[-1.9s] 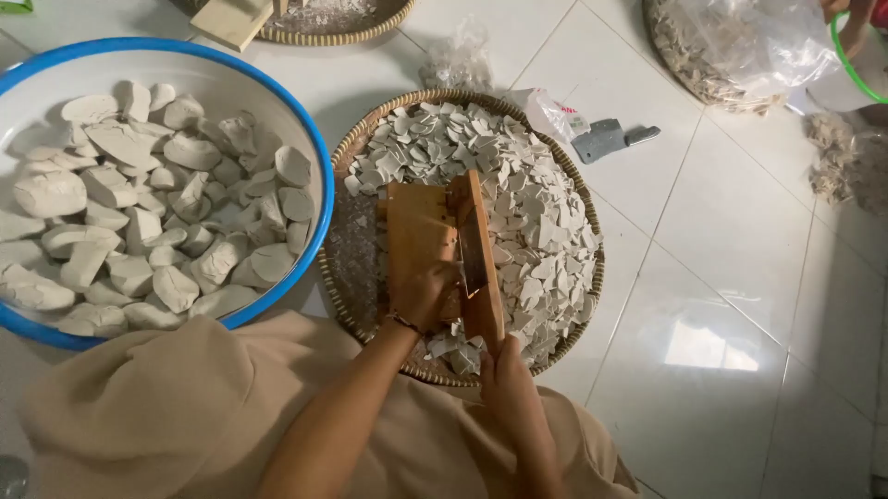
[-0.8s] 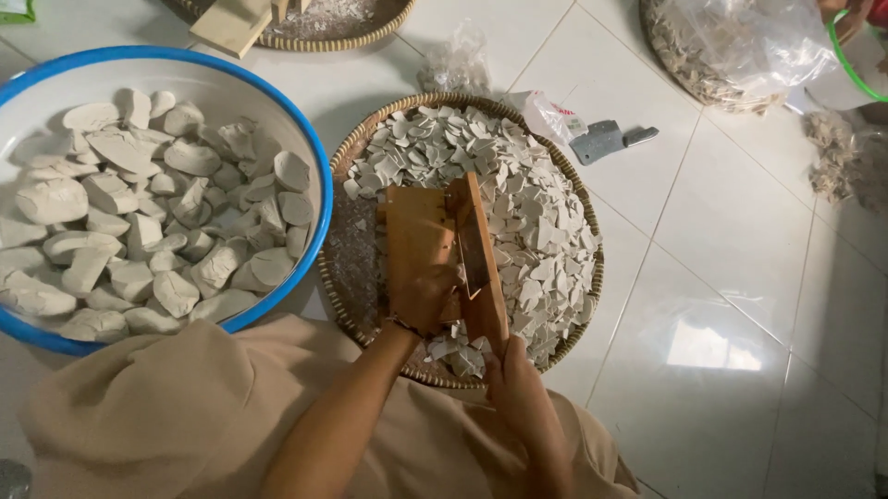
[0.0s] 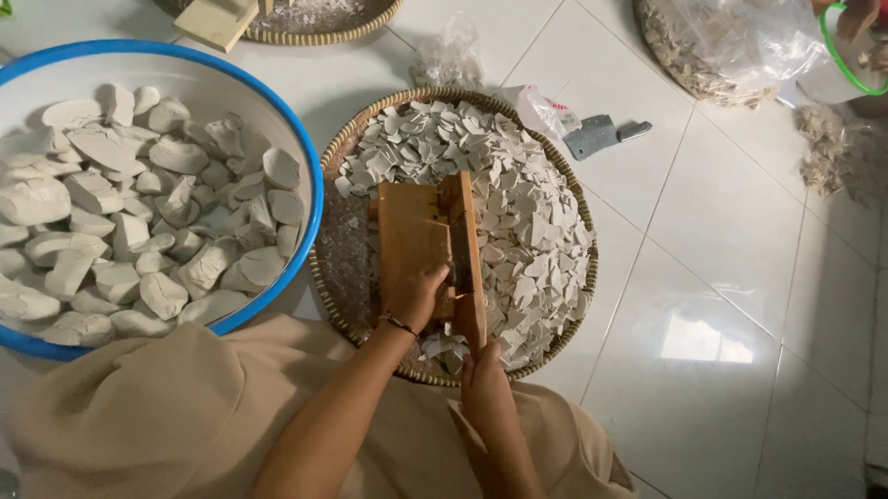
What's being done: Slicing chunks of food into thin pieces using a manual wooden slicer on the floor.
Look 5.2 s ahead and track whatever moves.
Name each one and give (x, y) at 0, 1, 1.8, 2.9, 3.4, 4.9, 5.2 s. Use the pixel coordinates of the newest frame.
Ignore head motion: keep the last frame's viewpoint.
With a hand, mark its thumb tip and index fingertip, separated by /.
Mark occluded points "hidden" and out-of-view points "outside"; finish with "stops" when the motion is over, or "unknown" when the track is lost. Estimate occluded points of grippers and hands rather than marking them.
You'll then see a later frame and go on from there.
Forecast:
left hand: (441, 274)/(447, 275) (446, 258)/(445, 263) (437, 281)/(449, 257) (442, 271)/(448, 259) (441, 274)/(449, 254) (442, 272)/(448, 257) (441, 272)/(447, 264)

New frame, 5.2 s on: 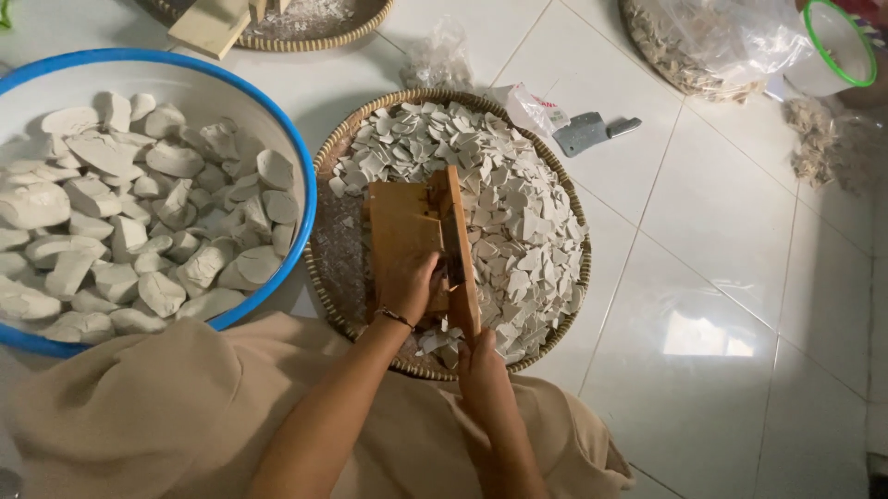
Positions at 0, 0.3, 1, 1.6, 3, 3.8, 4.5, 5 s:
pale food chunk: (33, 205) (33, 205) (33, 205) (33, 205) (33, 205) (36, 203) (295, 219) (411, 263)
left hand: (434, 264)/(440, 257) (446, 262)/(444, 254) (435, 268)/(440, 259) (426, 266)/(438, 247) (250, 238)/(259, 218) (93, 257)/(112, 239) (288, 243)/(282, 212) (412, 284)/(417, 256)
right hand: (465, 351)/(470, 350) (473, 349)/(476, 347) (467, 350)/(472, 349) (491, 323)/(469, 335) (500, 329)/(490, 298) (506, 355)/(496, 338) (507, 369)/(491, 349) (510, 381)/(495, 357)

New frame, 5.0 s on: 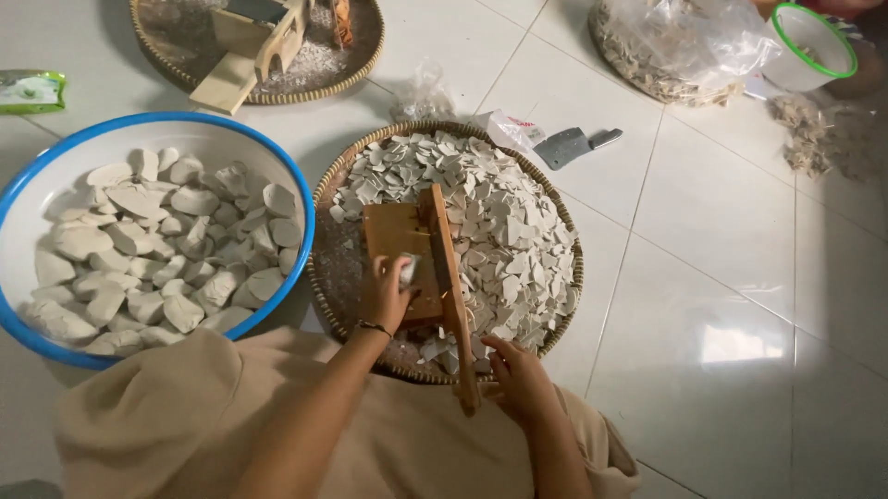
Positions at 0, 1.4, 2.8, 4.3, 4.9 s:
pale food chunk: (405, 270) (421, 273) stops
left hand: (407, 289)/(408, 262) (404, 279)/(414, 261) (401, 278)/(416, 263) (422, 272)/(427, 262) (412, 276)/(418, 264)
right hand: (495, 363)/(481, 344) (447, 338)/(452, 323) (453, 340)/(457, 334) (460, 334)/(462, 337) (453, 338)/(458, 340)

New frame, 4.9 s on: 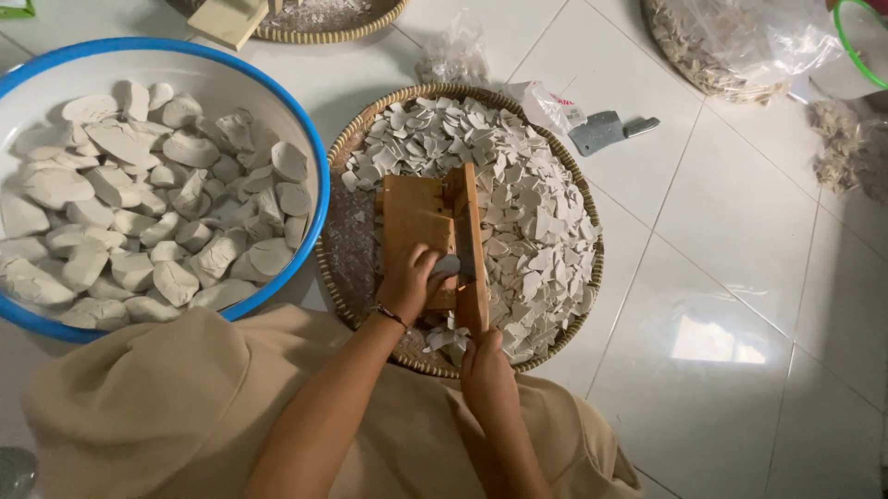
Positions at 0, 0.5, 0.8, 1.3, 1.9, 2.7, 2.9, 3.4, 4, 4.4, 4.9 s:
left hand: (429, 267)/(437, 254) (431, 270)/(437, 254) (447, 269)/(447, 254) (443, 266)/(443, 253) (436, 272)/(439, 255) (443, 273)/(448, 256) (456, 271)/(448, 255) (431, 272)/(439, 255) (444, 272)/(449, 257) (439, 259)/(437, 268) (437, 269)/(441, 256)

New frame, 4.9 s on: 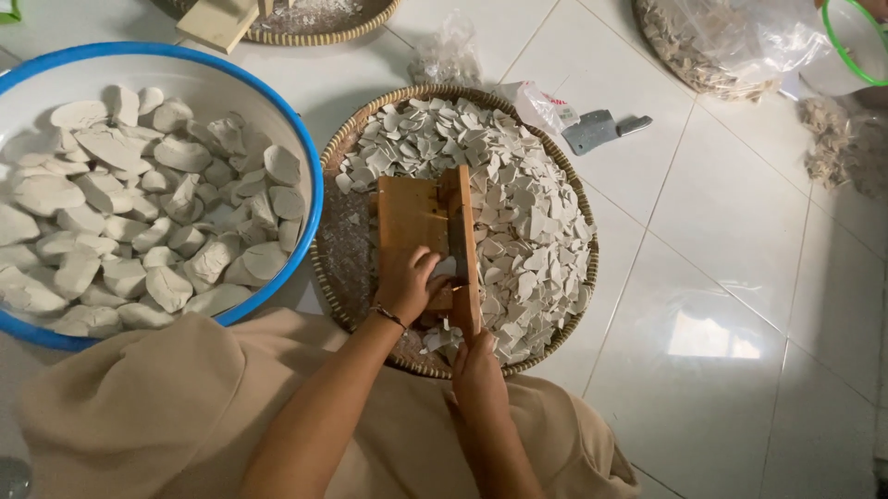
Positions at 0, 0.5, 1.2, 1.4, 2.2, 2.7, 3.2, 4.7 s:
left hand: (433, 271)/(437, 258) (441, 280)/(451, 266) (441, 277)/(445, 262) (437, 281)/(444, 261) (441, 275)/(452, 260) (441, 280)/(448, 262) (449, 259)/(447, 268) (444, 280)/(447, 264)
right hand: (465, 347)/(471, 350) (485, 341)/(488, 344) (468, 346)/(474, 352) (464, 347)/(471, 352) (481, 342)/(481, 346) (465, 349)/(472, 353) (478, 349)/(479, 348) (487, 340)/(488, 345)

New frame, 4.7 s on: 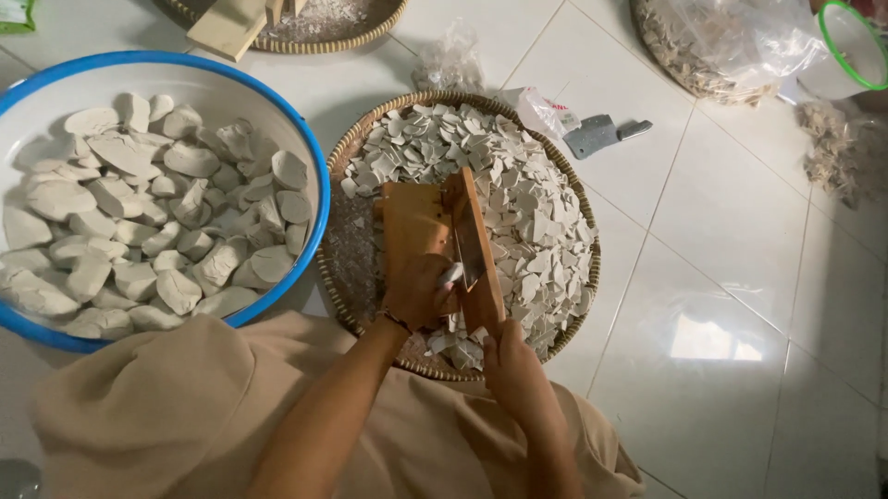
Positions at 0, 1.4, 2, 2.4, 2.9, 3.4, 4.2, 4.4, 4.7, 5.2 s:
right hand: (492, 342)/(494, 347) (481, 347)/(484, 350) (471, 349)/(477, 354) (493, 339)/(495, 345) (490, 343)/(491, 345) (468, 356)/(476, 358) (494, 339)/(496, 344) (490, 342)/(492, 349) (481, 350)/(483, 353) (471, 351)/(479, 352)

